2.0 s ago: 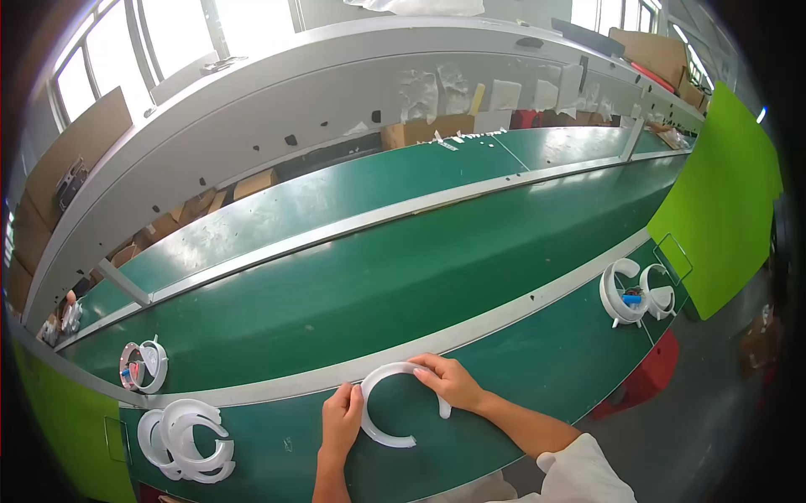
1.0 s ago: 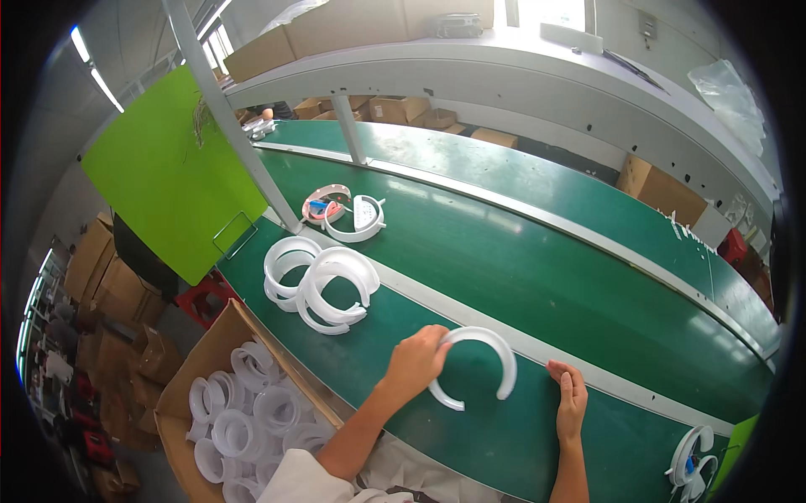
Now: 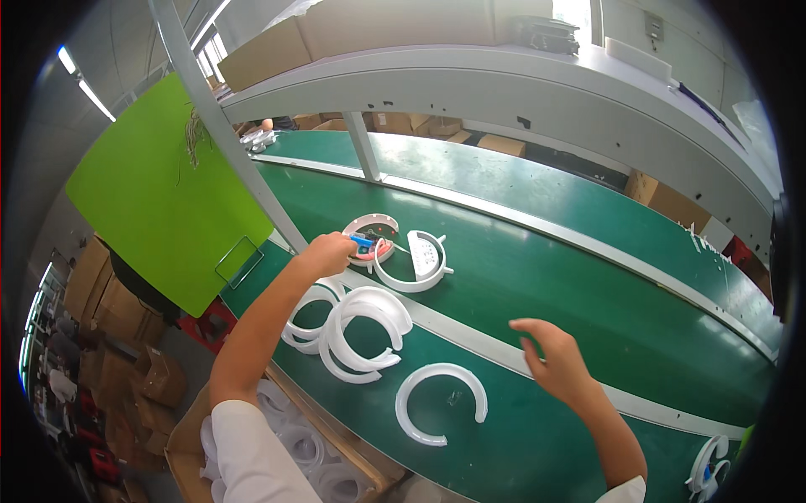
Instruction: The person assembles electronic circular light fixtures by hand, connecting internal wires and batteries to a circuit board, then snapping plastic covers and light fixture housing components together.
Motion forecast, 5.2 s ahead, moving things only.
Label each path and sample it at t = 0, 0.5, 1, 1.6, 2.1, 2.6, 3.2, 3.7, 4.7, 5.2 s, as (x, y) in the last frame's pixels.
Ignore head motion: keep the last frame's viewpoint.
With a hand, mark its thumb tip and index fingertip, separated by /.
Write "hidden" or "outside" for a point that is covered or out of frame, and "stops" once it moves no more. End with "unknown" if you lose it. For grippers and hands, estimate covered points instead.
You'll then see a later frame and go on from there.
LED ring housing with blue battery: (369, 240) (393, 243) (535, 343) (565, 469) (580, 466) (578, 461) (577, 461) (573, 460) (553, 473) (559, 463)
white ring housing with display panel: (412, 260) (446, 265) (637, 360) (635, 446) (627, 446) stops
left hand: (346, 263)/(349, 257) (367, 262)/(368, 260) (489, 392)/(501, 384) outside/(535, 502) (552, 490)/(571, 483) (558, 490)/(577, 483) (564, 478)/(575, 472) (565, 475)/(575, 469) (325, 418)/(324, 413) (279, 417)/(275, 406)
right hand: (523, 345)/(517, 328) (434, 306)/(439, 298) (602, 411)/(607, 406) (611, 491)/(618, 480) (562, 499)/(589, 480) (571, 481)/(581, 475) (565, 487)/(578, 476) (563, 490)/(576, 478) outside/(572, 498) outside/(580, 492)

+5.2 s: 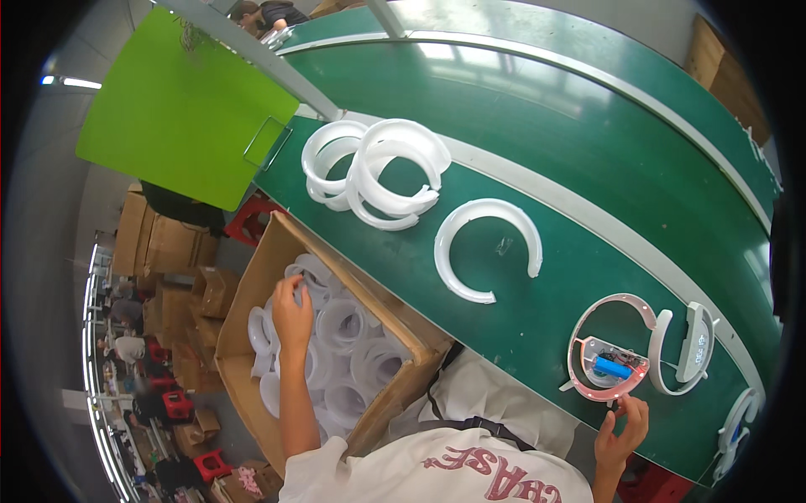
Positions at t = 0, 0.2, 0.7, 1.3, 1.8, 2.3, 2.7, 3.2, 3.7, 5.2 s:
white C-shaped plastic cover: (335, 156) (338, 154) (360, 159) (537, 367) (555, 385) (565, 368) (561, 363) (560, 362) (573, 359) (563, 355)
left hand: (308, 291)/(303, 280) (338, 188)/(329, 172) (326, 139)/(315, 132) (525, 373)/(521, 330) (560, 364)/(570, 349) (572, 334)/(574, 324) (565, 327)/(567, 316) (566, 331)/(573, 316) (603, 391)/(626, 380) (616, 364)/(628, 359)
right hand: (606, 413)/(627, 395) (592, 405)/(601, 393) (540, 425)/(552, 417) (553, 436)/(562, 419) (562, 441)/(569, 434) (579, 422)/(587, 417) (581, 413)/(590, 410) (578, 412)/(585, 406) (574, 415)/(580, 408) (574, 422)/(578, 411)

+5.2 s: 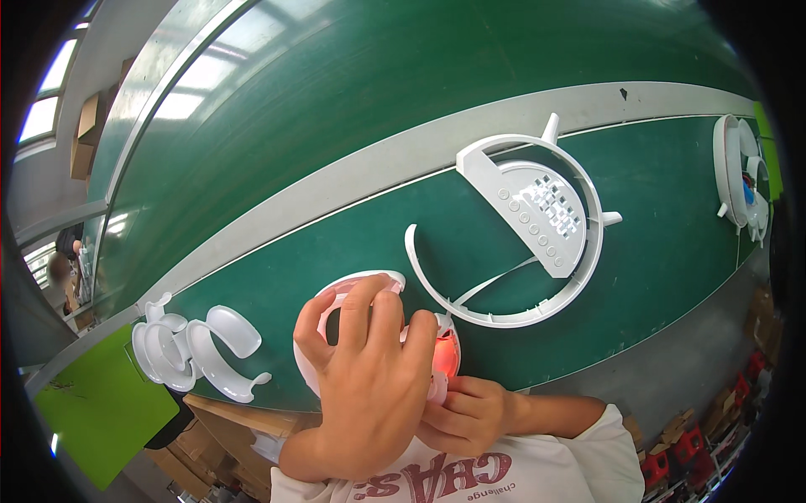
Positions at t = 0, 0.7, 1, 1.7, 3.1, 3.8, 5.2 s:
white C-shaped plastic cover: (374, 348) (382, 346) (388, 349) (383, 375) (400, 364) (404, 350) (400, 357)
LED ring housing with blue battery: (383, 346) (377, 352) (380, 353) (369, 379) (396, 372) (396, 359) (396, 365)
left hand: (409, 345)/(409, 339) (317, 322)/(314, 281) (334, 321)/(334, 292) (361, 372)/(336, 325) (335, 360)/(324, 310) (352, 414)/(342, 326) (366, 339)/(345, 279)
right hand: (423, 422)/(409, 418) (444, 423)/(439, 396) (393, 317)/(403, 262) (398, 373)/(394, 305) (460, 396)/(469, 326) (469, 390)/(480, 323) (458, 395)/(479, 326)

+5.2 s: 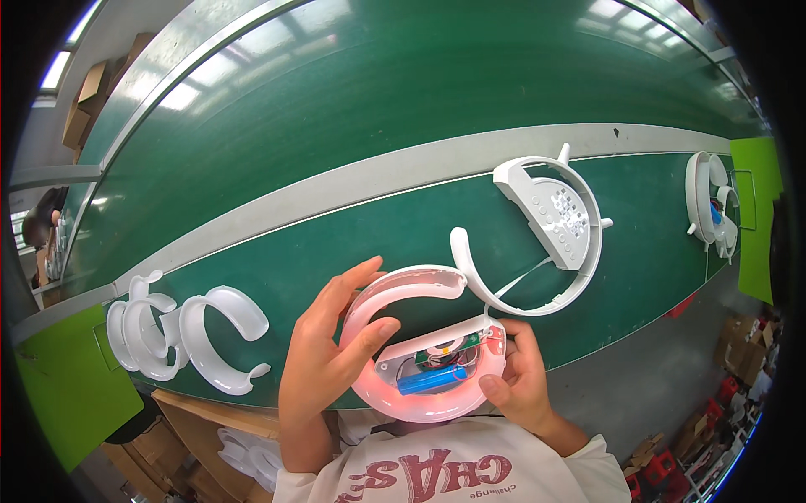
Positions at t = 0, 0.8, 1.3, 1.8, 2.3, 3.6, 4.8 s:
white C-shaped plastic cover: (421, 345) (466, 345) (429, 355) (433, 354) (420, 358) (423, 363) (155, 334)
LED ring housing with blue battery: (423, 347) (467, 349) (432, 358) (436, 356) (422, 360) (426, 367) (170, 356)
white ring housing with display panel: (530, 235) (530, 235) (530, 235) (530, 235) (530, 235) (530, 235) (533, 17)
left hand: (394, 323)/(374, 265) (389, 315)/(407, 277) (420, 346)/(411, 285) (423, 324)/(411, 268) (355, 375)/(351, 304) (318, 376)/(350, 319) (271, 206)/(288, 181)

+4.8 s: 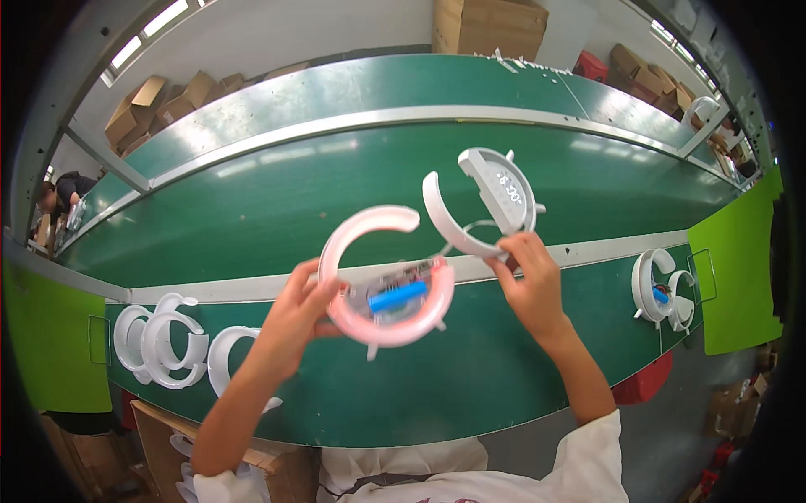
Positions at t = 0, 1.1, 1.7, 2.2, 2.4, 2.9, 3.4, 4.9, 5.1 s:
white C-shaped plastic cover: (236, 365) (265, 367) (393, 316) (386, 317) (383, 314) (389, 315) (385, 338) stops
white C-shaped plastic cover: (384, 275) (704, 171) stops
LED ring housing with blue battery: (388, 280) (703, 174) stops
white ring housing with display panel: (482, 205) (700, 158) stops
left hand: (330, 278)/(332, 267) (236, 352)/(227, 351) (270, 338)/(268, 330) (282, 348)/(282, 341) (323, 287)/(343, 289) (336, 304)/(337, 308) (342, 305)/(336, 320) stops
right hand: (488, 263)/(497, 250) (376, 355)/(366, 334) (426, 292)/(415, 269) (420, 287)/(409, 267) (429, 282)/(415, 263) (428, 280)/(416, 266) (416, 303)/(420, 307) (407, 314)/(425, 314) (407, 315)/(424, 314)

